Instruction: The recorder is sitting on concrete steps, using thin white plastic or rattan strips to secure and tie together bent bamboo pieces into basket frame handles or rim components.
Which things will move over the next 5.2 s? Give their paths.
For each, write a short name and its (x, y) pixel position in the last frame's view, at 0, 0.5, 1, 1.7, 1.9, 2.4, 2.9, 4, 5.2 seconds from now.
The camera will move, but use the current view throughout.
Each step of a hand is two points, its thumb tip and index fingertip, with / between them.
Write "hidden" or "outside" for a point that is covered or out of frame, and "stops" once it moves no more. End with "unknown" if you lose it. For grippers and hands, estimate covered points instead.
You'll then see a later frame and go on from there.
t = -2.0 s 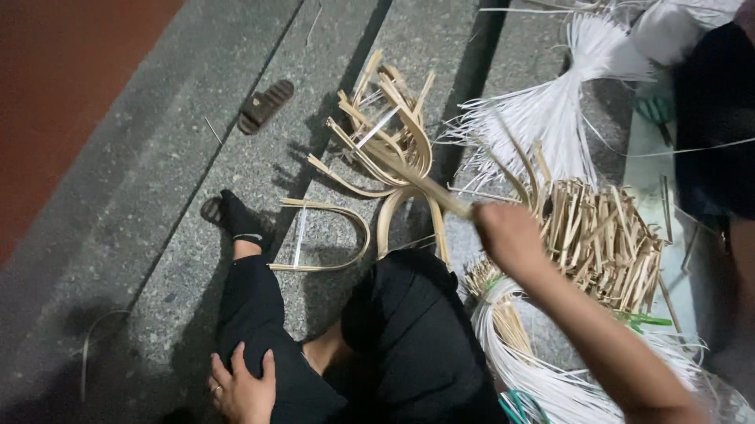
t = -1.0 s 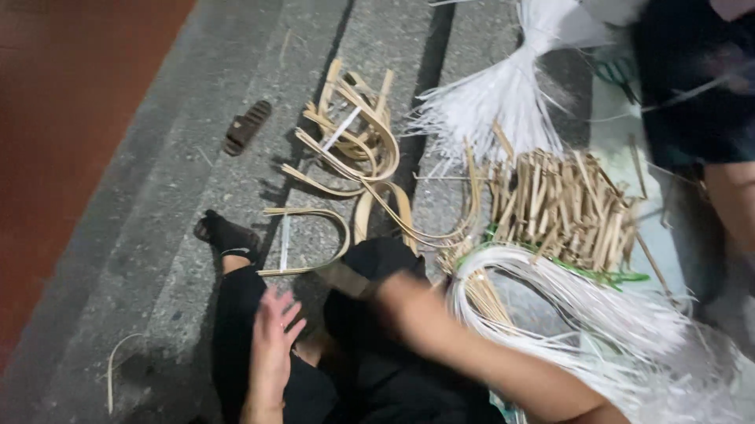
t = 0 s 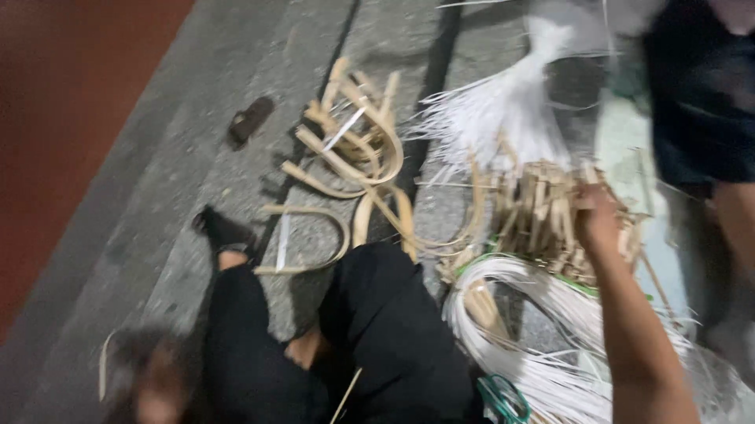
single U-shaped bamboo strip: (344, 398) (344, 398) (344, 398) outside outside outside outside outside outside
short bamboo crosspiece: hidden (386, 319) (316, 367) (302, 401) (305, 401) (318, 407) (309, 390) (312, 393) (301, 398)
left hand: (160, 379)/(157, 361) (214, 360)/(218, 341) (246, 366)/(249, 344) (274, 364)/(278, 352) (278, 365)/(284, 351) (289, 363)/(280, 351) (277, 358)/(271, 349) (278, 357)/(273, 349) (269, 364)/(262, 356)
right hand: (585, 199)/(581, 191) (408, 252)/(396, 261) (307, 335)/(307, 349) (287, 382)/(294, 387) (289, 381)/(295, 386) (298, 394)/(292, 379) (480, 293)/(482, 287) (471, 331)/(473, 326) (265, 325)/(262, 326)

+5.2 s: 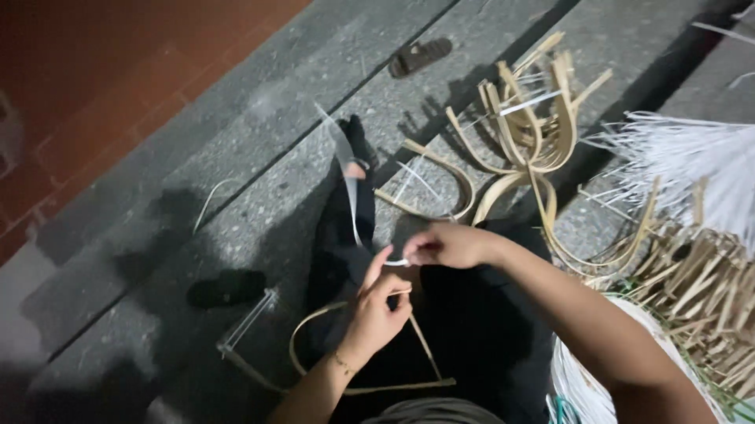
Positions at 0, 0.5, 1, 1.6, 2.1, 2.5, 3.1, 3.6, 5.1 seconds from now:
thin white plastic strip: (383, 261) (455, 246) (433, 250) (477, 231) (466, 230) (451, 243) (401, 242) (419, 241) (443, 254)
left hand: (403, 294)/(403, 285) (405, 293)/(403, 284) (405, 292)/(403, 284) (414, 292)/(413, 288) (417, 296)/(418, 290) (422, 296)/(423, 287) (423, 301)/(427, 293) (428, 305)/(422, 298) (421, 294)/(423, 290)
right hand: (417, 259)/(410, 258) (615, 176)/(618, 176) unknown

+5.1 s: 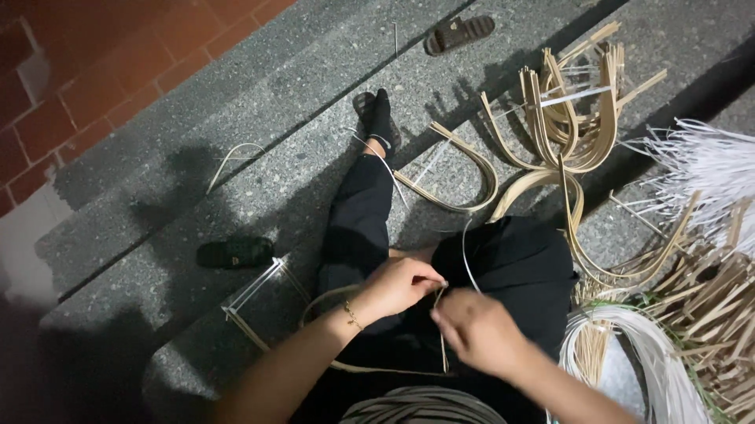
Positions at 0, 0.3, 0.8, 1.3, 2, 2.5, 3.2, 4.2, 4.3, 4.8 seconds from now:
single U-shaped bamboo strip: (303, 320) (306, 325) (307, 328) (324, 362) (323, 362) (303, 327) (299, 337) (327, 366) (327, 363) (308, 330)
thin white plastic strip: (465, 247) (447, 241) (433, 235) (424, 240) (547, 283) (545, 302) (545, 263) (531, 221) (526, 215) (526, 225)
left hand: (437, 284)/(439, 281) (436, 297)/(442, 287) (439, 297)/(440, 293) (424, 289)/(427, 286) (425, 286)/(422, 283) (437, 284)/(427, 281) (434, 298)/(421, 290) (424, 285)/(425, 277) (427, 288)/(428, 279) (428, 298)/(432, 294)
right hand: (439, 315)/(443, 310) (440, 294)/(438, 296) (438, 266)/(448, 271) (418, 302)/(417, 297) (694, 273)/(696, 276) (522, 300)/(518, 319) (447, 282)/(461, 305) (439, 331)/(429, 322) (439, 336)/(426, 320) (436, 276)/(435, 306)

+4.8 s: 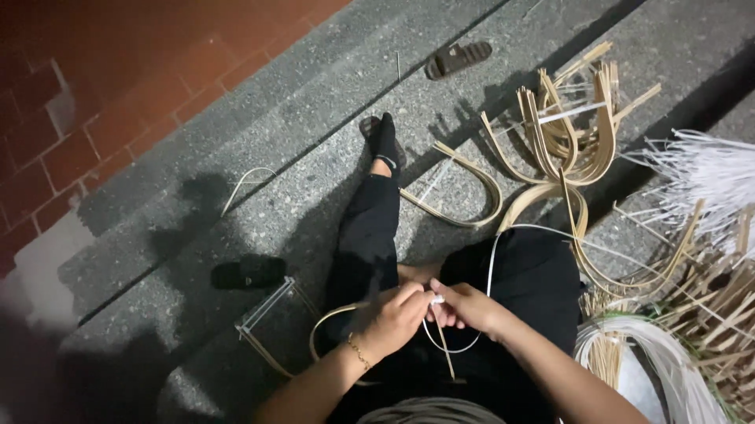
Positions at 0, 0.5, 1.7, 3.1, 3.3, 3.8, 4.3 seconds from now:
single U-shaped bamboo strip: (313, 342) (319, 333) (343, 365) (337, 365) (339, 361) (331, 360) (336, 364)
short bamboo crosspiece: (444, 342) (435, 337) (452, 335) (445, 292) (471, 325) stops
thin white plastic strip: (519, 227) (563, 280) (417, 283) (598, 292) (560, 299) (551, 253) (487, 283)
left hand: (428, 304)/(431, 300) (430, 294)/(426, 292) (400, 305)/(408, 296) (414, 290)/(405, 291) (413, 300)/(401, 302) (413, 306)/(416, 302) (410, 303)/(402, 306)
right hand: (436, 283)/(437, 313) (653, 270)/(643, 254) (427, 274)/(424, 283) (455, 308)/(454, 315) (414, 337)/(410, 346) (475, 312)/(474, 313) (415, 328)/(409, 335)

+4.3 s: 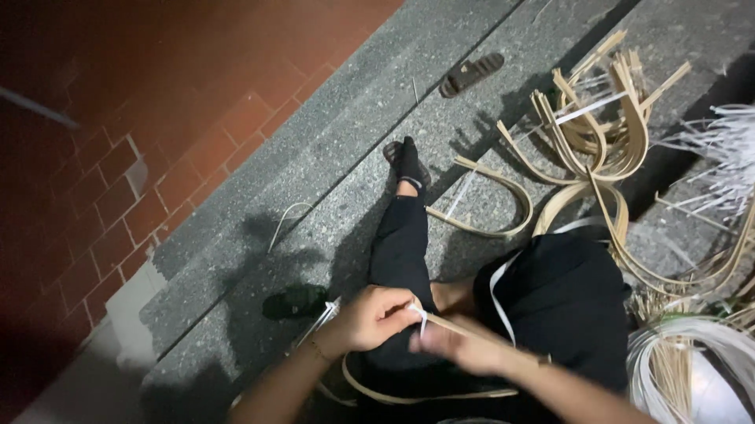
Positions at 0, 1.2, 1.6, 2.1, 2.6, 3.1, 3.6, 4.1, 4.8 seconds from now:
single U-shaped bamboo strip: (350, 379) (341, 371) (336, 365) (364, 380) (344, 375) stops
short bamboo crosspiece: (478, 338) (463, 310) (450, 294) (478, 363) (481, 345) (476, 331) (469, 319) (473, 319) (472, 344)
thin white plastic strip: (495, 289) (539, 274) (506, 371) (484, 340) (489, 336) (520, 325) (428, 334) (431, 339) (423, 324)
left hand: (417, 316)/(411, 319) (415, 300)/(399, 297) (397, 293)/(389, 291) (422, 338)/(419, 325) (423, 327)/(422, 319) (426, 314)/(422, 311) (415, 301)/(416, 295) (423, 313)/(414, 311) (419, 335)/(414, 327)
right hand: (430, 340)/(426, 347) (450, 359)/(437, 344) (642, 414)/(627, 398) (431, 309)/(437, 311) (442, 300)/(440, 307) (442, 361)/(436, 362) (447, 359)/(433, 355) (449, 364)/(435, 363) (431, 331)/(431, 336)

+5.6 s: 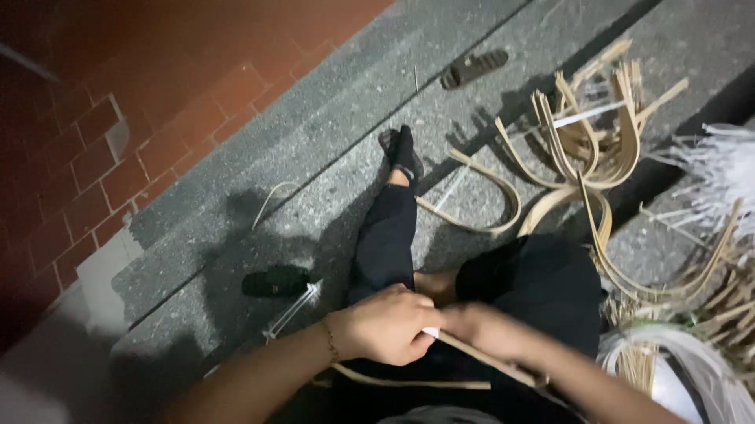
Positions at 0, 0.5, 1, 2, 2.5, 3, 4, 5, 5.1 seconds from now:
single U-shaped bamboo strip: (344, 371) (343, 372) (345, 375) (356, 382) (347, 378) (343, 379) (326, 333) (354, 379) (351, 377)
short bamboo crosspiece: (484, 357) (477, 349) (476, 353) (471, 350) (467, 321) (448, 316) (487, 392) (478, 358) (471, 337)
thin white plastic strip: (432, 333) (495, 358) (514, 366) (449, 322) (446, 300) (464, 318) (508, 379) (457, 319) (453, 312)
left hand: (430, 341)/(424, 335) (426, 339)/(424, 329) (429, 337)/(426, 330) (433, 335)/(422, 335) (430, 318)/(416, 313) (429, 317)/(417, 317) (445, 371)/(431, 359) (443, 349)/(434, 338) (437, 333)/(421, 326)
right hand: (447, 335)/(437, 341) (446, 310)/(441, 320) (452, 319)/(440, 321) (462, 329)/(463, 324) (469, 306)/(465, 311) (472, 324)/(463, 330) (463, 352)/(463, 368) (470, 316)/(468, 323) (478, 314)/(478, 321)

